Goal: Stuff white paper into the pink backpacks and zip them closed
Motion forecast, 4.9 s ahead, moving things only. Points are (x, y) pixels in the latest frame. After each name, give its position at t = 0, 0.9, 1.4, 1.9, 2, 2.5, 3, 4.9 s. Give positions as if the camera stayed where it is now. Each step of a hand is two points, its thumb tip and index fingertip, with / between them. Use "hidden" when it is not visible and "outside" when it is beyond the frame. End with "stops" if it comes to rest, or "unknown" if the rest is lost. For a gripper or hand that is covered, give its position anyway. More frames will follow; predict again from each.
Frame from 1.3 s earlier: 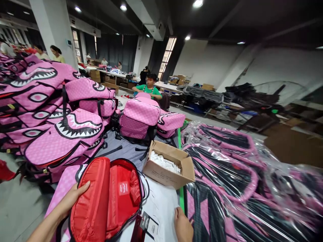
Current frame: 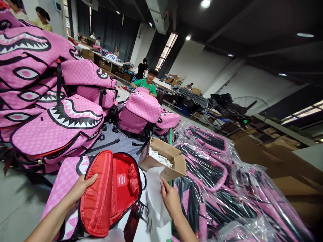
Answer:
pink shark-print backpack with red lining: (96, 195) (90, 187) (96, 185) (96, 183) (96, 182) (97, 182) (103, 179) (103, 172)
white paper sheet: (157, 196) (113, 179) (127, 182) (128, 178) (129, 177) (129, 177) (131, 172) (126, 169)
left hand: (100, 174)/(103, 173) (96, 172)/(101, 172) (98, 171)/(102, 172) (97, 171)/(101, 173) (97, 171)/(101, 172) (97, 170)/(101, 172) (99, 171)/(100, 170) (94, 170)/(97, 174)
right hand: (162, 184)/(159, 178) (119, 182)/(117, 177) (114, 190)/(117, 177) (115, 182)/(115, 170) (114, 182)/(114, 170) (112, 178)/(112, 167) (111, 174)/(111, 167) (116, 192)/(109, 183)

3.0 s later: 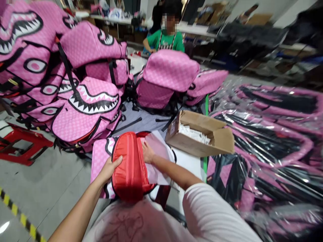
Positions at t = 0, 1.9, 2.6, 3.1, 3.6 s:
pink shark-print backpack with red lining: (129, 165) (128, 157) (130, 163) (131, 167) (131, 168)
white paper sheet: (157, 158) (152, 157) stops
left hand: (123, 159)/(125, 156) (119, 157)/(123, 159) (115, 160)/(116, 161) (116, 161)/(114, 161) (115, 161)/(112, 158)
right hand: (137, 156)/(136, 149) (144, 171)/(137, 163) (143, 168)/(140, 155) (146, 172)/(141, 158) (145, 178)/(141, 163)

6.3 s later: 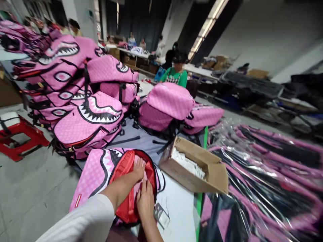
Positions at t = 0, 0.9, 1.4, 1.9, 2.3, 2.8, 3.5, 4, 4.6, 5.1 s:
pink shark-print backpack with red lining: (116, 183) (126, 189) (120, 198) (122, 192) (124, 187) (118, 186) (119, 188) (119, 181) (116, 186) (117, 195)
white paper sheet: (140, 178) (142, 187) (142, 187) hidden hidden hidden hidden hidden hidden hidden
right hand: (142, 192)/(144, 179) (124, 213)/(120, 202) unknown

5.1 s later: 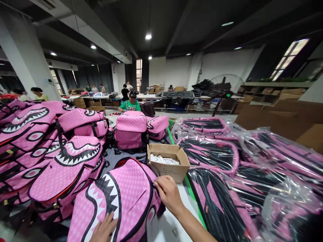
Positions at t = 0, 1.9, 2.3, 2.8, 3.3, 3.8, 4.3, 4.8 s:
pink shark-print backpack with red lining: (115, 205) (102, 201) (92, 197) (91, 200) (86, 205) (85, 209) stops
left hand: (117, 234)/(121, 212) (79, 178)/(83, 184) (101, 162)/(108, 158) (107, 158)/(108, 155) (101, 165)/(112, 145) (93, 168)/(102, 152) (93, 172)/(102, 158) (92, 183)/(101, 170)
right hand: (155, 180)/(155, 186) (121, 162)/(126, 166) (108, 163)/(104, 161) (111, 157)/(113, 161) (109, 161)/(108, 158) (112, 159)/(115, 161) (111, 172)/(113, 174) (109, 184)/(115, 194)

